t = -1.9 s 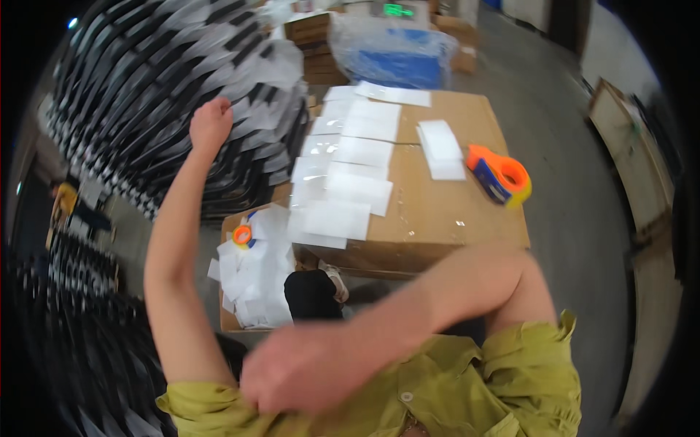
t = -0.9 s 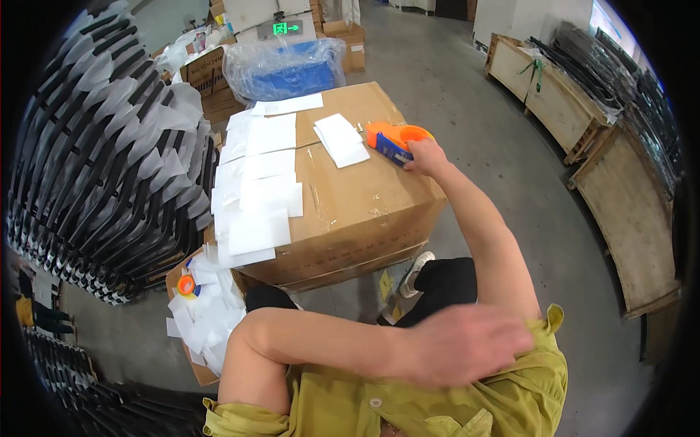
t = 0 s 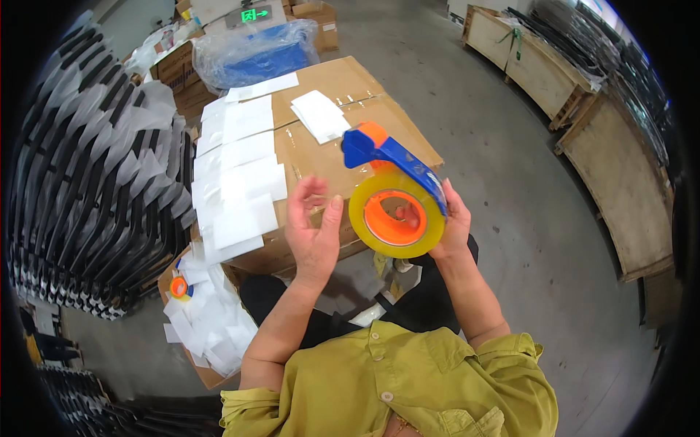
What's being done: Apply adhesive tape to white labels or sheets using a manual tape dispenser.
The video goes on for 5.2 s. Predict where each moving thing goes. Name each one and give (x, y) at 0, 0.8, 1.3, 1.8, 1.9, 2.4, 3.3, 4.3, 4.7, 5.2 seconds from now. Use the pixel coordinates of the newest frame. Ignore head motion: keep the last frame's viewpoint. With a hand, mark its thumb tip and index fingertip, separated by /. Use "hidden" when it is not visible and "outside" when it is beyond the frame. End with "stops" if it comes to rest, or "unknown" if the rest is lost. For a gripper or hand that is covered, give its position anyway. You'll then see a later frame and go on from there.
orange and blue tape dispenser with yellow tape roll: (394, 194) (375, 280) (374, 287) (376, 282) (375, 282) (374, 279) (380, 261) (375, 284) (368, 306) (365, 306)
left hand: (336, 201)/(310, 172) (341, 278)/(340, 245) (337, 255)/(338, 256) (340, 270)/(336, 262) (341, 271)/(337, 263) (337, 270)/(334, 270) (325, 257)/(328, 255) (345, 272)/(345, 264) (335, 277)/(334, 278) (339, 279)/(340, 285)
right hand: (445, 179)/(416, 175) (392, 310)/(377, 286) (391, 314)/(382, 293) (391, 311)/(386, 293) (390, 311)/(387, 293) (388, 309)/(388, 290) (379, 294)/(384, 270) (391, 313)/(394, 296) (384, 328)/(380, 316) (384, 329)/(377, 319)

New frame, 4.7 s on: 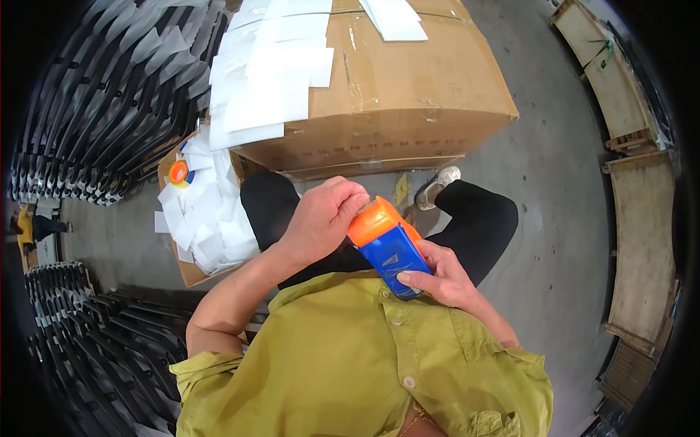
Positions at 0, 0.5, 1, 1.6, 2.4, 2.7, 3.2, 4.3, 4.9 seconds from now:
orange and blue tape dispenser with yellow tape roll: (390, 245) (387, 244) (391, 243) (392, 247) (390, 246) (389, 248) (392, 241) (403, 217) (401, 218)
left hand: (363, 198)/(361, 199) (368, 202)/(366, 209) (367, 218)/(378, 202) (369, 224)/(371, 209) (375, 216)/(369, 207) (368, 217)/(362, 212) (362, 211)/(357, 208) (370, 202)/(373, 178) (374, 207)/(372, 182)
right hand: (401, 276)/(398, 259) (400, 278)/(394, 262) (401, 276)/(396, 257) (401, 281)/(396, 263) (399, 281)/(398, 266) (396, 287)/(403, 272) (402, 277)/(404, 263) (396, 256)/(409, 233) (396, 257)/(406, 230)

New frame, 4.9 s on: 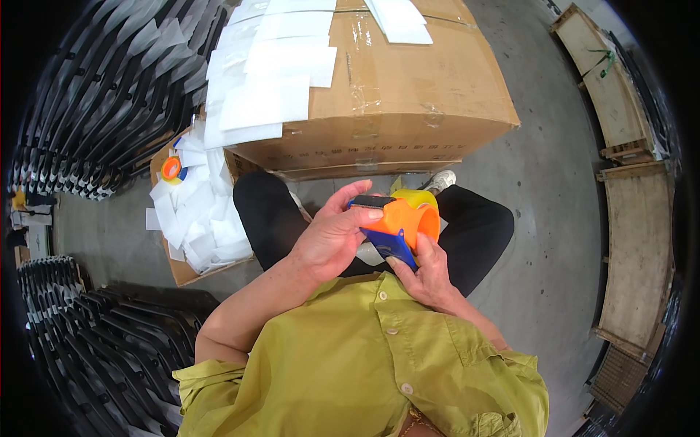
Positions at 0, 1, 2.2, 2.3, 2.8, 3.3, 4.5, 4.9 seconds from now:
orange and blue tape dispenser with yellow tape roll: (399, 224) (399, 225) (400, 226) (400, 226) (404, 223) (400, 256) (397, 265) (398, 264)
left hand: (374, 213)/(370, 186) (374, 212)/(370, 186) (375, 214)/(376, 191) (373, 215)/(376, 191) (354, 208)/(353, 177) (372, 254)/(382, 225) (371, 266)/(360, 245) (359, 260)/(356, 242)
right hand: (392, 263)/(403, 236) (393, 263)/(403, 238) (393, 262)/(405, 240) (394, 263)/(406, 242) (398, 259)/(412, 243) (408, 288)/(403, 266) (407, 298)/(402, 275) (408, 298)/(402, 275)

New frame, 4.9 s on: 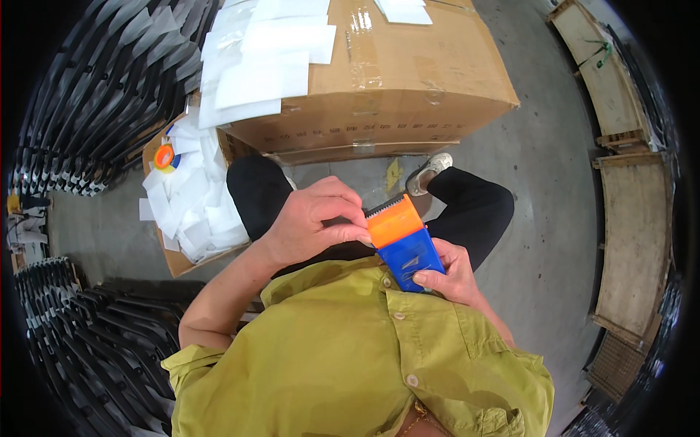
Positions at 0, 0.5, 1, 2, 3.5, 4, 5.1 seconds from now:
orange and blue tape dispenser with yellow tape roll: (402, 241) (409, 227) (411, 214) (405, 214) (398, 222) (396, 220) (400, 216)
left hand: (364, 237)/(361, 217) (359, 213)/(349, 207) (357, 196)/(360, 193) (356, 190)/(359, 186) (361, 201)/(359, 200) (360, 191)/(362, 187) (368, 202)/(372, 182)
right hand: (415, 277)/(406, 254) (416, 259)/(416, 241) (407, 253)/(422, 235) (406, 249)/(415, 234) (401, 257)/(412, 243) (398, 253)/(408, 240) (400, 250)/(409, 237)

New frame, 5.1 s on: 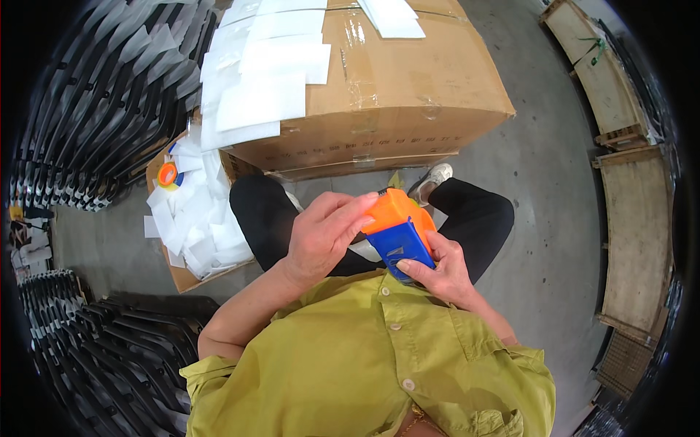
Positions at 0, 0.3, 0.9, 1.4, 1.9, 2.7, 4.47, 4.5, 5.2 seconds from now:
orange and blue tape dispenser with yellow tape roll: (399, 232) (398, 236) (397, 238) (395, 238) (395, 234) (393, 233) (398, 221) (398, 221) (405, 212)
left hand: (368, 221)/(370, 201) (363, 225)/(370, 211) (365, 225)/(369, 214) (364, 227)/(364, 215) (364, 223)/(362, 211) (356, 220)/(351, 217) (366, 220)/(357, 207) (366, 220)/(356, 208) (368, 214)/(359, 195)
right hand: (400, 265)/(409, 252) (401, 271)/(410, 258) (401, 272)/(409, 261) (401, 271)/(406, 261) (399, 266)/(405, 254) (399, 263)/(403, 253) (405, 258)/(407, 235) (406, 258)/(407, 235) (408, 252)/(413, 227)

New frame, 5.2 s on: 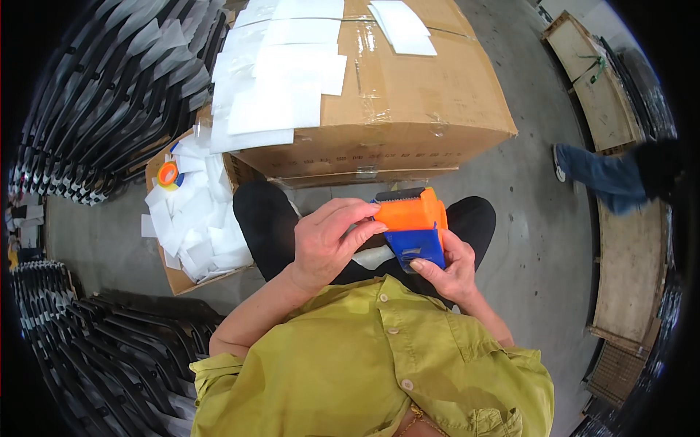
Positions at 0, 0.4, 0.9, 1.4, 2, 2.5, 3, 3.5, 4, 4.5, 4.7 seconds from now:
orange and blue tape dispenser with yellow tape roll: (412, 225) (409, 224) (460, 210) (463, 207) (455, 212) (451, 218) (443, 226) (448, 225) (446, 229) (435, 236) (433, 239)
left hand: (379, 226)/(371, 208) (370, 228)/(361, 217) (357, 213)/(347, 216) (357, 204)/(366, 216) (373, 222)/(365, 227) (385, 236)/(384, 218) (375, 250)/(373, 241) (361, 246)/(362, 237) (378, 253)/(379, 239) (369, 269)/(370, 261) (369, 273)/(369, 265)
right hand: (413, 263)/(418, 240) (406, 270)/(418, 248) (455, 227)/(464, 211) (458, 226)/(462, 211) (453, 232)/(454, 217) (447, 237)/(452, 221) (443, 246)/(447, 230) (449, 245)/(454, 229) (448, 249)/(451, 233) (443, 257)/(444, 243) (442, 262)/(443, 248)

